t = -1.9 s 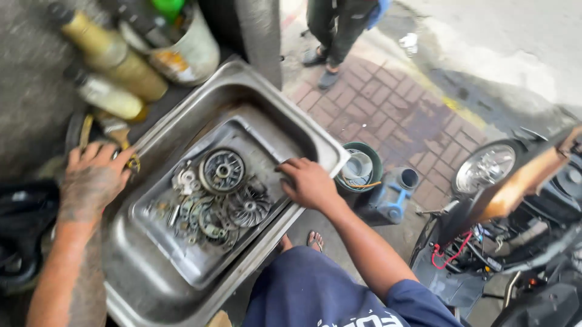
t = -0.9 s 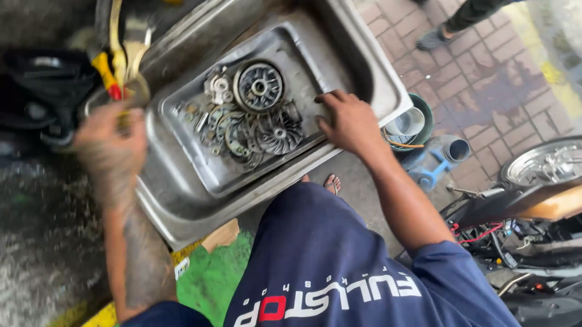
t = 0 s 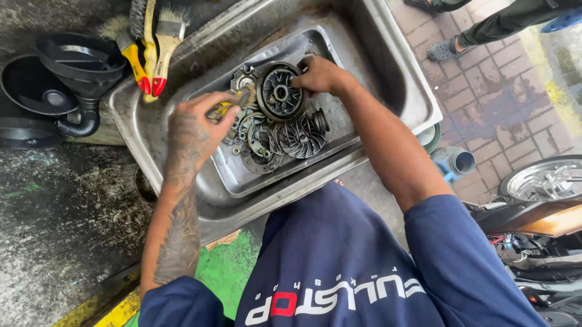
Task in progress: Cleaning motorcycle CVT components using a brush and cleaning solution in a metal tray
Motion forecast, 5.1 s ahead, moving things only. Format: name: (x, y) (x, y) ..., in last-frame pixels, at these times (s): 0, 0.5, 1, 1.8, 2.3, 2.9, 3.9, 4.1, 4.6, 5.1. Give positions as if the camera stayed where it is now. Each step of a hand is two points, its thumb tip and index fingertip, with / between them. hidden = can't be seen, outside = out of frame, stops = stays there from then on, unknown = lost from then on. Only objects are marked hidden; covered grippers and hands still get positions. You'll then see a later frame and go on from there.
small yellow-handled cleaning brush: (229, 104) (205, 130) (229, 104) (256, 92) (276, 72) (264, 74) (267, 78) (246, 69) (263, 71) (270, 70)
round dark clutch bell with holes: (281, 92) (259, 105) (269, 128) (311, 71) (289, 58) (284, 60) (278, 49) (282, 60) (284, 52) (279, 65)
silver ribbed variator pulley: (282, 92) hidden hidden (271, 110) stops
left hand: (237, 111)/(236, 99) (211, 135)/(208, 127) (227, 115)/(225, 102) (269, 101)/(266, 95) (286, 79)/(285, 65) (273, 80)/(274, 69) (269, 81)/(268, 70) (260, 77)/(261, 68) (270, 87)/(273, 75) (266, 94)/(273, 71)
right hand: (291, 84)/(296, 79) (263, 125)/(262, 97) (266, 153)/(268, 116) (310, 63)/(322, 59) (306, 31)/(313, 32) (293, 39)/(305, 35) (291, 35)/(307, 23) (297, 34)/(298, 27) (298, 27)/(294, 23) (282, 37)/(286, 45)

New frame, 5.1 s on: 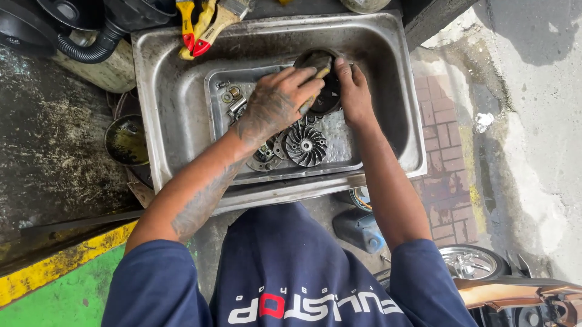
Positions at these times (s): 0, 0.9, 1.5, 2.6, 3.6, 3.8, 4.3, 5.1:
small yellow-handled cleaning brush: (316, 82) (294, 92) (286, 85) (269, 114) (320, 96) (326, 84) (309, 78) (312, 92)
round dark clutch bell with holes: (322, 82) (324, 77) (319, 87) (327, 101) (321, 102) (317, 103) stops
left hand: (301, 101)/(319, 83) (303, 94)/(302, 86) (283, 96)/(294, 93) (266, 121)/(275, 115) (323, 101)/(329, 96) (330, 94)/(333, 91) (319, 88)/(316, 86) (321, 92)/(317, 91)
right hand: (339, 60)/(332, 69) (339, 55)/(348, 68) (318, 72)/(335, 77) (346, 100)/(346, 89) (321, 132)/(337, 77) stops

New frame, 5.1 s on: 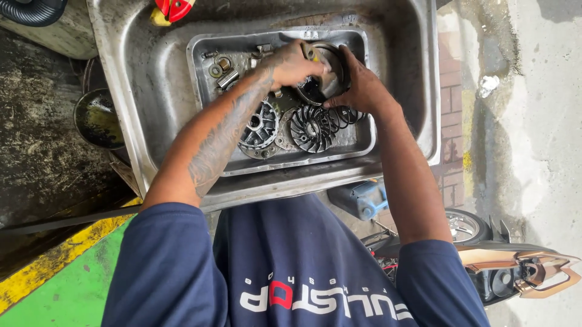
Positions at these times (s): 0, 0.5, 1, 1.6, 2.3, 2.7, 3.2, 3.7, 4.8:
small yellow-handled cleaning brush: (319, 64) (334, 69) (341, 51) hidden hidden hidden (329, 73) (329, 72) (332, 60)
round dark clutch bell with holes: (321, 74) (357, 76) (388, 83) (399, 88) (385, 91) (388, 93) (416, 89) (416, 87) (417, 80)
left hand: (330, 65)/(325, 62) (337, 68)/(332, 76) (346, 64)/(343, 52) (315, 69)/(309, 74) (331, 85)/(344, 70) (336, 71)/(329, 69) (324, 78)/(318, 75) (326, 83)/(333, 83) (320, 88)/(318, 78)
right hand: (323, 108)/(343, 43) (322, 109)/(344, 42) (321, 109)/(342, 44) (319, 110)/(342, 44) (315, 108)/(336, 65) (314, 109)/(335, 63) (319, 109)/(341, 43) stops

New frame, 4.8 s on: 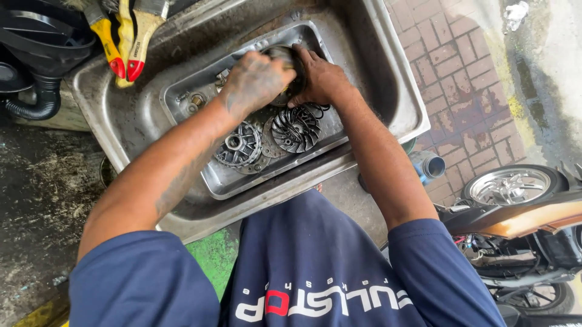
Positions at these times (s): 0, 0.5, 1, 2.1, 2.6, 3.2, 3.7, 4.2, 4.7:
small yellow-handled cleaning brush: (284, 64) (286, 67) (288, 63) hidden hidden (253, 81) (185, 115) (231, 112) (190, 84)
round dark clutch bell with holes: (281, 75) (263, 74) (259, 78) (273, 88) (239, 100) (239, 100) (210, 98) (145, 113) (65, 144)
shallow rectangular metal tray: (256, 109) (256, 109) (256, 109) (256, 109) (262, 109) (231, 118) stops
left hand: (283, 92)/(276, 84) (281, 91)/(275, 93) (281, 74)/(278, 88) (291, 69)/(277, 80) (284, 72)/(275, 84) (253, 81)/(251, 82) (190, 121)/(194, 112) (236, 122)/(236, 113) (206, 89)/(199, 83)
right hand: (290, 111)/(294, 43) (302, 94)/(293, 43) (289, 109)/(292, 43) (291, 110)/(291, 50) (333, 71)/(335, 68) (300, 94)/(307, 73) (245, 113)/(249, 116) (251, 64)/(264, 61) (253, 95)/(245, 75)

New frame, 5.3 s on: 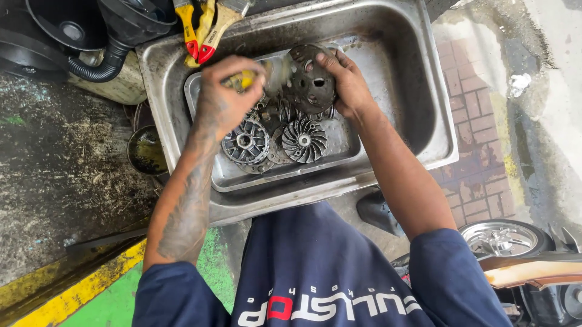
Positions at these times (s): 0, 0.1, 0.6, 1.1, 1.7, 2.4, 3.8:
small yellow-handled cleaning brush: (257, 77) (279, 72) (309, 123) (278, 104) (293, 92) (297, 71) (351, 129)
round dark clutch bell with holes: (309, 79) (307, 85) (321, 63) (343, 66) (363, 76) (402, 82) (447, 88)
left hand: (270, 84)/(271, 78) (279, 77)/(278, 71) (308, 130)/(310, 119) (292, 122)/(291, 115) (292, 99)/(293, 89) (297, 75)/(299, 69) (348, 134)/(356, 127)
right hand: (316, 57)/(319, 58) (318, 54)/(320, 58) (334, 39)/(326, 46) (352, 43)/(338, 48) (330, 74)/(339, 54) (333, 103)/(335, 85) (380, 57)/(368, 63)

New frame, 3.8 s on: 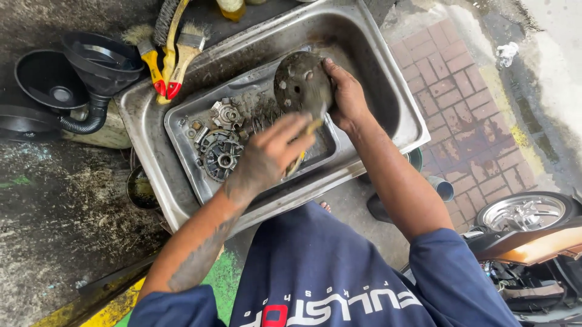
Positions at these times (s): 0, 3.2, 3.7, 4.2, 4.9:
small yellow-handled cleaning brush: (307, 132) hidden hidden (223, 120) (231, 119)
round dark clutch bell with holes: (304, 84) (348, 60) (330, 76) (336, 84) (336, 84)
right hand: (326, 61)/(318, 69) (303, 28)/(295, 35) (296, 48)/(295, 55) (263, 156)/(256, 145) (270, 109)/(265, 104)

